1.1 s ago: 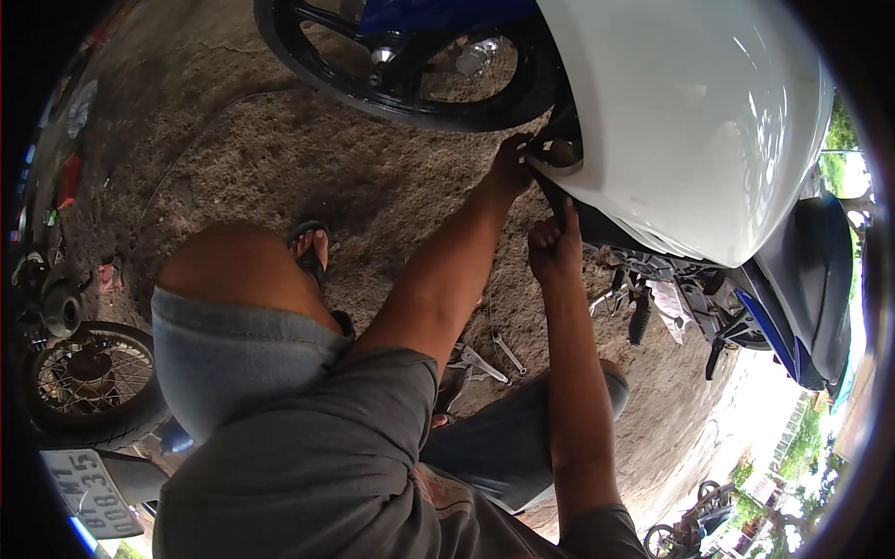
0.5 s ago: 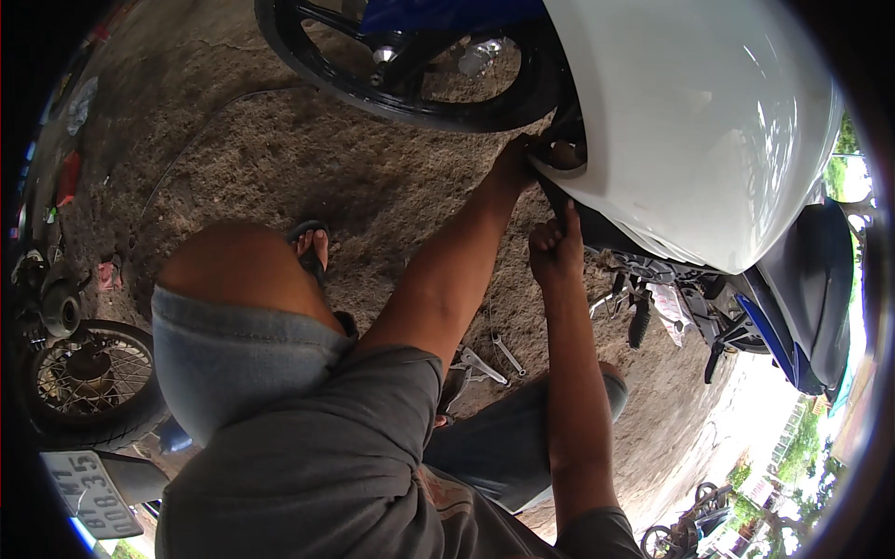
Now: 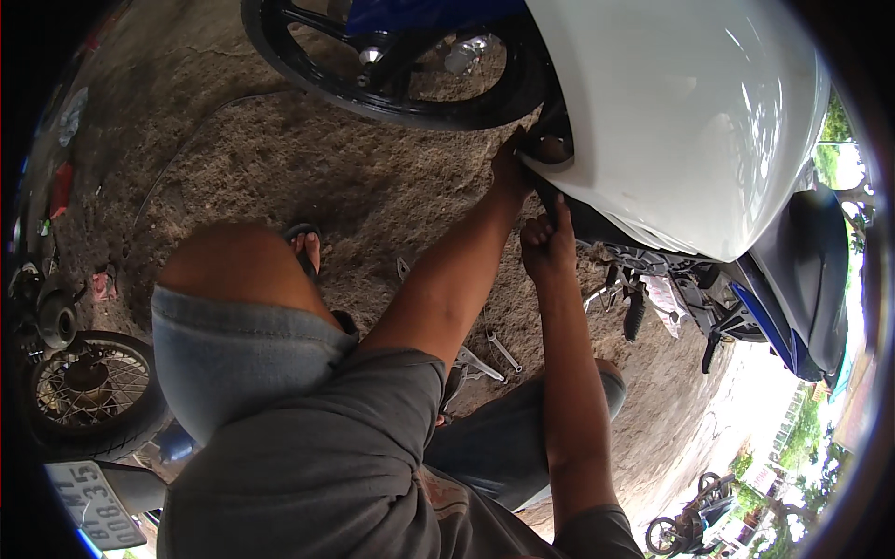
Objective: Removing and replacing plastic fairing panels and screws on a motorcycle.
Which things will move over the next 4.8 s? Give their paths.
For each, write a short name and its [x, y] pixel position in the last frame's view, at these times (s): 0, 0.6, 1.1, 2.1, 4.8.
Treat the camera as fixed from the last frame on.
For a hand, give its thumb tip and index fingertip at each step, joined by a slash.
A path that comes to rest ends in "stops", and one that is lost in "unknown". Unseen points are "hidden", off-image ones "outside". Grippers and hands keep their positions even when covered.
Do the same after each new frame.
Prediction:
red-handled screwdriver: hidden hidden [471, 279] hidden [432, 114]
left hand: [520, 135]/[532, 131] [522, 133]/[536, 131] [523, 151]/[527, 149] [469, 183]/[469, 170] [431, 103]/[414, 104]
right hand: [562, 197]/[555, 211] [561, 197]/[552, 203] [503, 225]/[502, 234] [517, 198]/[514, 192] unknown

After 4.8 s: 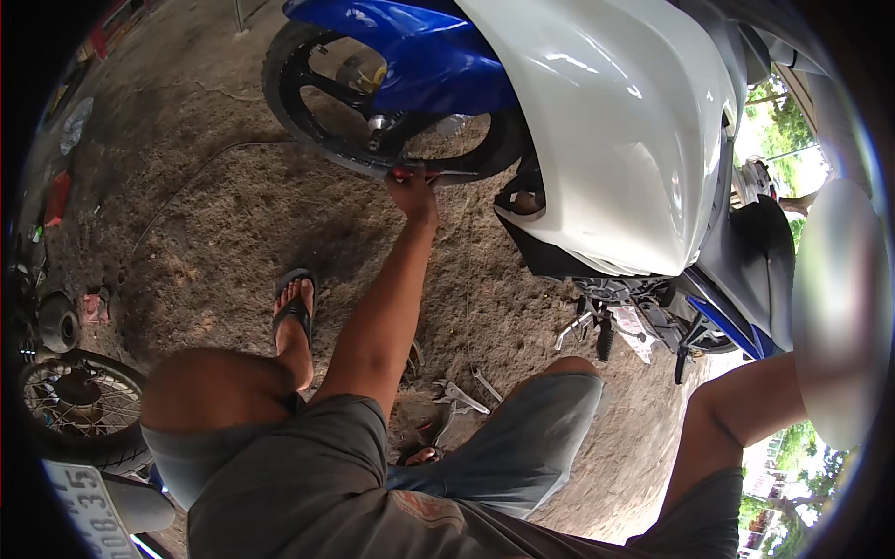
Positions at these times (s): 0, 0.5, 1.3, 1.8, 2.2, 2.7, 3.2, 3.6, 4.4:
red-handled screwdriver: [427, 173] [444, 175] [456, 172] [459, 170] [458, 172] [460, 172] [463, 171] [470, 166] [465, 172]
left hand: [423, 163]/[407, 163] [434, 165]/[418, 161] [448, 161]/[431, 158] [454, 160]/[438, 157] [452, 162]/[435, 158] [454, 163]/[436, 158] [455, 157]/[451, 155] [468, 148]/[462, 151] [460, 159]/[452, 166]

